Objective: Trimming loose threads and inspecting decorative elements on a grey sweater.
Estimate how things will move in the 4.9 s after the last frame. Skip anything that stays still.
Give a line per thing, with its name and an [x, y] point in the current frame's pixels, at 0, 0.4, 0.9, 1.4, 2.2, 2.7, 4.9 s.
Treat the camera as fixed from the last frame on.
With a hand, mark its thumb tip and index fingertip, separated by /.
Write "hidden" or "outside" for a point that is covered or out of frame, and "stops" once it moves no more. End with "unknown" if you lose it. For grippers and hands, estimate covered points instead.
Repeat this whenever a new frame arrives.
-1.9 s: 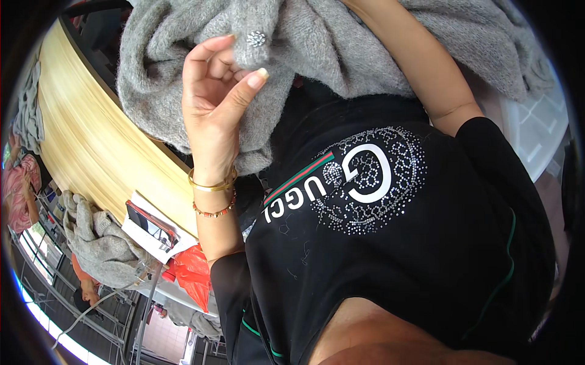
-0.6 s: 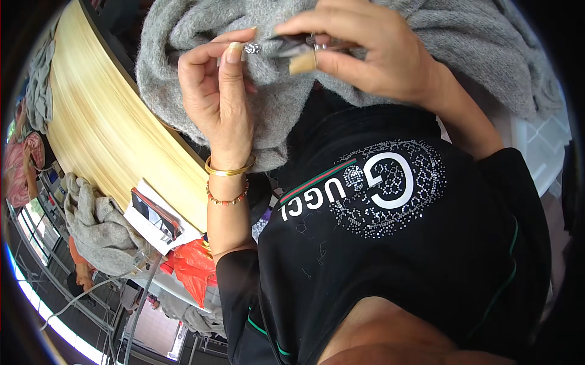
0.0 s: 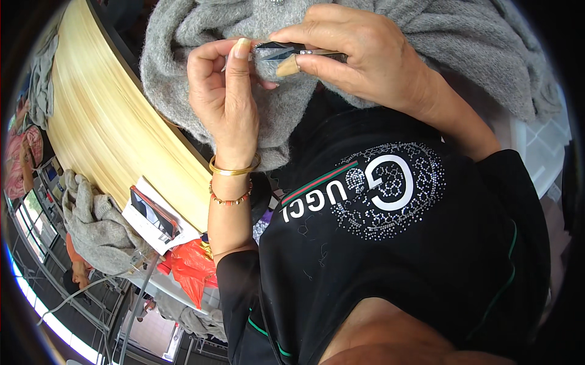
grey knit sweater with jeweled buttons: [292, 82] [299, 79] [301, 83] [304, 74] [344, 38] [389, 10] [298, 89]
black thread snips: [299, 52] [304, 49] [306, 52] [309, 47] outside hidden hidden
left hand: [241, 45]/[239, 42] [243, 48]/[241, 43] [251, 53]/[247, 47] [255, 48]/[251, 43] outside unknown
right hand: [302, 56]/[284, 31] [308, 53]/[294, 27] [311, 60]/[296, 42] [313, 55]/[295, 39] [306, 4]/outside unknown

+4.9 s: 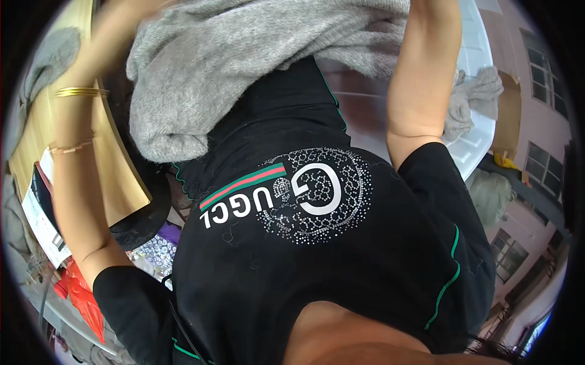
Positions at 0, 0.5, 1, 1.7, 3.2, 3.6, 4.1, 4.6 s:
grey knit sweater with jeweled buttons: [256, 50] [218, 37] [251, 13] [388, 35] outside outside outside [261, 3]
black thread snips: hidden [346, 18] outside [492, 89] hidden hidden hidden hidden
left hand: [225, 31]/[218, 8] outside outside outside unknown

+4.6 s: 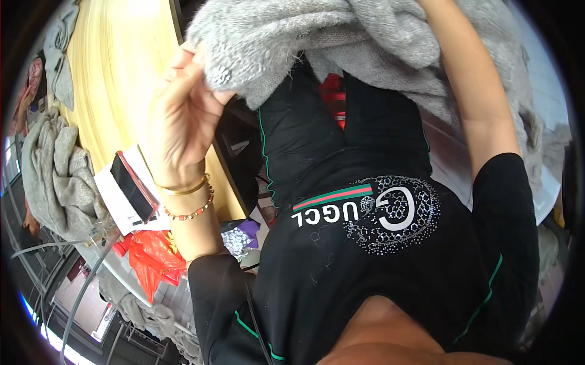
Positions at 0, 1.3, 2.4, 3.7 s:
grey knit sweater with jeweled buttons: [334, 41] [336, 49] [408, 80] [414, 87]
left hand: [190, 59]/[212, 25] [235, 78]/[224, 37] [271, 67]/[268, 52] [272, 68]/[272, 62]
right hand: outside outside [298, 70]/[298, 60] [312, 63]/[313, 47]

